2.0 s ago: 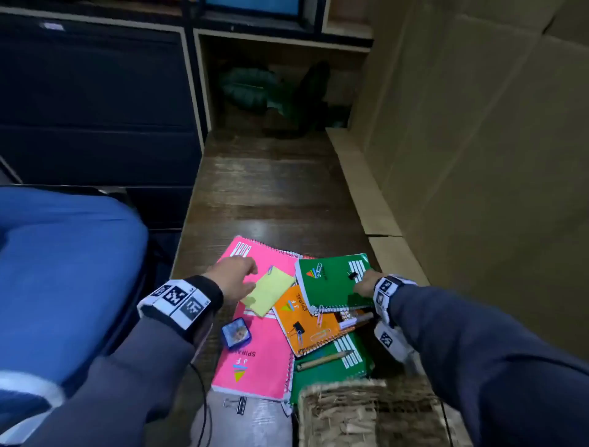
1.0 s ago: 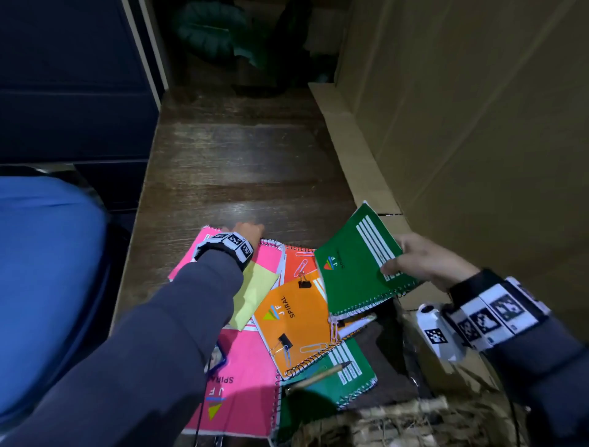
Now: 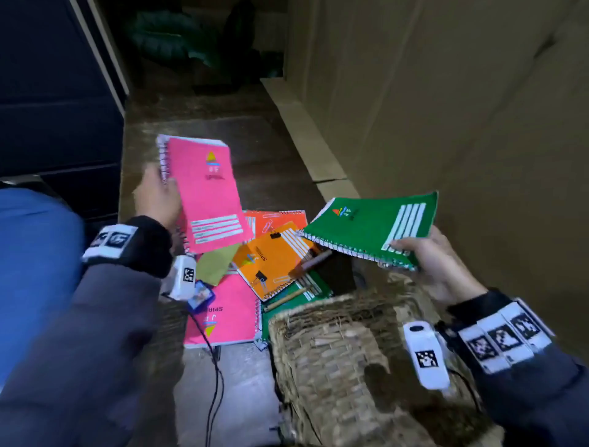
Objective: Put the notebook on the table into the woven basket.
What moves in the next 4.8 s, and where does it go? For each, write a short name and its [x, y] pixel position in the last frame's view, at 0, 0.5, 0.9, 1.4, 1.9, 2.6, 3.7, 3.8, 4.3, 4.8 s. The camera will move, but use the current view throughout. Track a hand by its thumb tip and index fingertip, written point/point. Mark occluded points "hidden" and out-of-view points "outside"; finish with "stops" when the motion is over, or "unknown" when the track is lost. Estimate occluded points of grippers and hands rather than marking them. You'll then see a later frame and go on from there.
green spiral notebook: [373, 228] [431, 340] [414, 332] [410, 330] [405, 328] stops
pink spiral notebook: [204, 194] [281, 281] [350, 341] [397, 357] [392, 363] [380, 349] stops
red-orange spiral notebook: [274, 222] [274, 222] [274, 222] [274, 222] [274, 222] [274, 222] [278, 207] [280, 202] [280, 203] [332, 186]
light orange spiral notebook: [273, 260] [273, 260] [273, 260] [273, 260] [273, 260] [273, 260] [282, 264] [283, 264] [268, 266] [222, 228]
left hand: [172, 180]/[167, 179] [238, 282]/[251, 275] [308, 335]/[332, 323] [359, 367]/[377, 352] [380, 353]/[377, 349] [243, 276]/[252, 273] [273, 289]/[252, 301] [273, 290]/[250, 296] [254, 276]/[236, 273] [193, 248]/[191, 230]
right hand: [393, 244]/[395, 219] [456, 402]/[459, 357] [420, 387]/[420, 370] [488, 369]/[484, 351] [461, 282]/[473, 253] [296, 196]/[287, 195] [299, 196]/[297, 193] [304, 192]/[299, 187] [317, 200]/[304, 187] [371, 153]/[350, 141]

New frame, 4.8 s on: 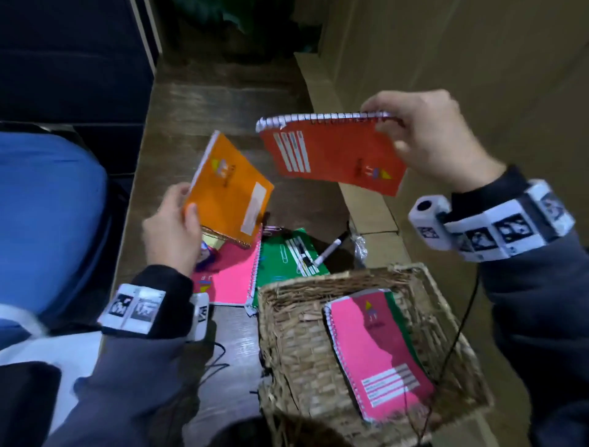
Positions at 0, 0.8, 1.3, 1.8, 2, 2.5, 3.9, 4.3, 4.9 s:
red-orange spiral notebook: [333, 152] [388, 372] [388, 390] [387, 414] stops
light orange spiral notebook: [227, 191] [209, 215] [380, 340] stops
green spiral notebook: [287, 258] [287, 258] [287, 258] [287, 258] [287, 258] [287, 258] [287, 244] [300, 221] [340, 197]
pink spiral notebook: [230, 272] [230, 272] [230, 272] [230, 272] [230, 272] [224, 265] [225, 257] [253, 225] [261, 217]
left hand: [193, 203]/[194, 186] [132, 232]/[142, 220] [358, 274]/[367, 266] [350, 260]/[345, 249] [235, 246]/[233, 239] [257, 307]/[242, 267] [238, 280]/[243, 252] [253, 254]/[259, 229] [253, 230]/[256, 207]
right hand: [383, 128]/[364, 112] [343, 326]/[331, 328] [422, 231]/[406, 221] [396, 207]/[384, 204] [329, 199]/[320, 200] [304, 252]/[292, 228] [300, 240]/[302, 232] [313, 208]/[307, 206] [351, 178]/[337, 172]

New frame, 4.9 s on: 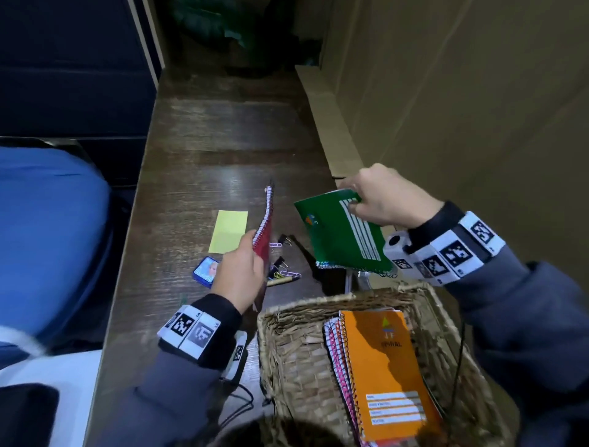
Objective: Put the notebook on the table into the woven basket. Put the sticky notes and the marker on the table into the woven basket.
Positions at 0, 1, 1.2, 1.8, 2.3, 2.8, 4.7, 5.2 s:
green spiral notebook: [343, 232] [434, 383] [429, 384] [331, 240] [331, 239] [413, 371] [353, 373] [353, 373]
pink spiral notebook: [262, 240] [280, 224] [276, 224] [260, 239] [252, 250] [295, 219] [400, 401] [400, 401]
white marker with black cap: [348, 281] [348, 281] [348, 281] [348, 281] [348, 281] [348, 281] [348, 281] [341, 265]
left hand: [254, 252]/[257, 227] [255, 243]/[262, 212] [250, 244]/[258, 214] [241, 257]/[247, 228] [233, 269]/[237, 241] [269, 256]/[277, 222] [236, 268]/[234, 264] [231, 229]/[221, 219]
right hand: [354, 200]/[339, 192] [479, 386]/[470, 369] [474, 395]/[465, 377] [368, 256]/[354, 238] [357, 256]/[348, 234] [456, 397]/[457, 392] [340, 248]/[344, 249] [344, 249]/[346, 247]

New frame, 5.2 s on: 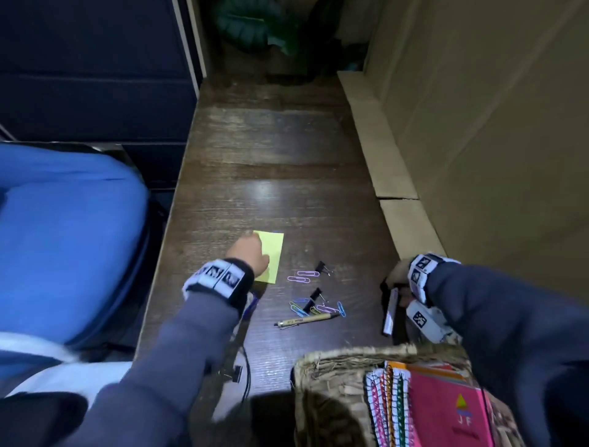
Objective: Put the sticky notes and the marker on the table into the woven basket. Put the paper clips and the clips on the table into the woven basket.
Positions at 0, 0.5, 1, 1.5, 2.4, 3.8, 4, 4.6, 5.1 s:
yellow sticky note pad: [268, 256] [269, 254] [280, 252] [331, 441] outside outside stops
white marker with black cap: [390, 311] [396, 305] outside outside hidden [327, 445] stops
wooden pen: [306, 320] [306, 320] [306, 320] [306, 320] [306, 320] [313, 312] [332, 369] [334, 439] outside
small blue box with picture: [250, 305] [250, 305] [250, 305] [250, 305] [250, 305] [248, 302] [248, 298] [329, 361] [360, 396]
left hand: [266, 256]/[256, 243] [271, 264]/[250, 251] [272, 255]/[265, 246] [333, 442]/[313, 432] [375, 446]/[348, 427] [250, 318]/[243, 288] [252, 315]/[241, 286] [323, 357]/[329, 333] [359, 394]/[361, 370]
right hand: [391, 285]/[395, 285] [399, 286]/[399, 287] [324, 427]/[336, 437] [343, 427]/[324, 412] [395, 402]/[395, 406] [323, 339]/[323, 324] [346, 405]/[346, 391] outside [395, 390]/[403, 398]

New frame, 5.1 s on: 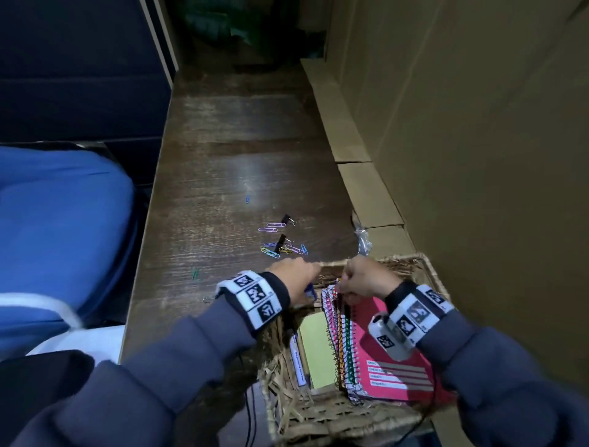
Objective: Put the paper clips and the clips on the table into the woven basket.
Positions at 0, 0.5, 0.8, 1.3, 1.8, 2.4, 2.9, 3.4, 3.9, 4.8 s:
small blue box with picture: [309, 292] [302, 292] [298, 292] [292, 293] stops
black binder clip: [217, 301] [217, 301] [217, 301] [217, 301] [218, 301] [213, 293] [244, 303] [275, 313] [305, 322] [305, 322]
black binder clip: [286, 219] [286, 219] [286, 219] [286, 219] [295, 254] [309, 315] [319, 331] stops
left hand: [308, 290]/[311, 276] [305, 288]/[307, 285] [301, 272]/[301, 267] [201, 284]/[204, 277] [222, 304]/[216, 290] [213, 300]/[209, 289] [291, 291]/[297, 293] [308, 317]/[304, 302] [282, 261]/[282, 256] [266, 243]/[269, 242]
right hand: [337, 287]/[343, 292] [351, 290]/[357, 294] [334, 261]/[341, 266] [289, 210]/[286, 209] [291, 218]/[290, 212] [308, 303]/[302, 307] [313, 305]/[310, 307] [342, 291]/[337, 296] [309, 217]/[309, 223] [290, 239]/[295, 237]

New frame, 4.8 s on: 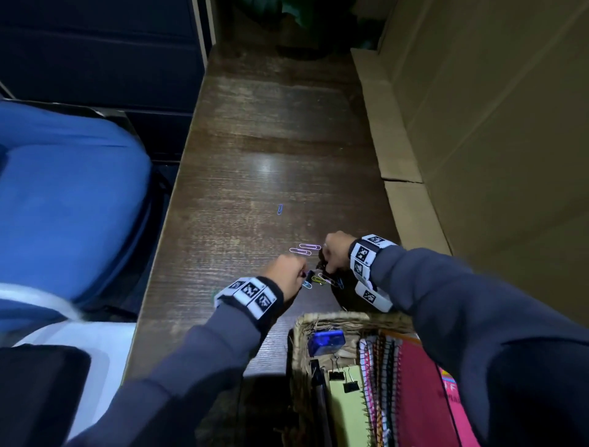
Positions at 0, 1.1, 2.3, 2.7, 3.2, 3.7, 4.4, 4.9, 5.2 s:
black binder clip: [322, 265] hidden hidden [349, 385] stops
black binder clip: [310, 276] [303, 283] hidden [340, 399] stops
pink paper clip: [310, 246] [310, 246] [310, 246] [310, 246] [307, 247] [309, 234] [332, 313] [354, 391] outside
left hand: [300, 273]/[304, 271] [307, 294]/[300, 282] [349, 387]/[348, 368] [267, 290]/[274, 289] [203, 283]/[204, 288] [214, 288]/[212, 295] [343, 388]/[348, 380] [352, 419]/[349, 415] [362, 374]/[352, 369]
right hand: [327, 270]/[333, 268] [353, 364]/[346, 368] [385, 358]/[383, 355] [329, 237]/[326, 243] [308, 245]/[310, 243] [317, 236]/[315, 239] [370, 414]/[363, 419] [394, 382]/[382, 383] [379, 308]/[377, 313]

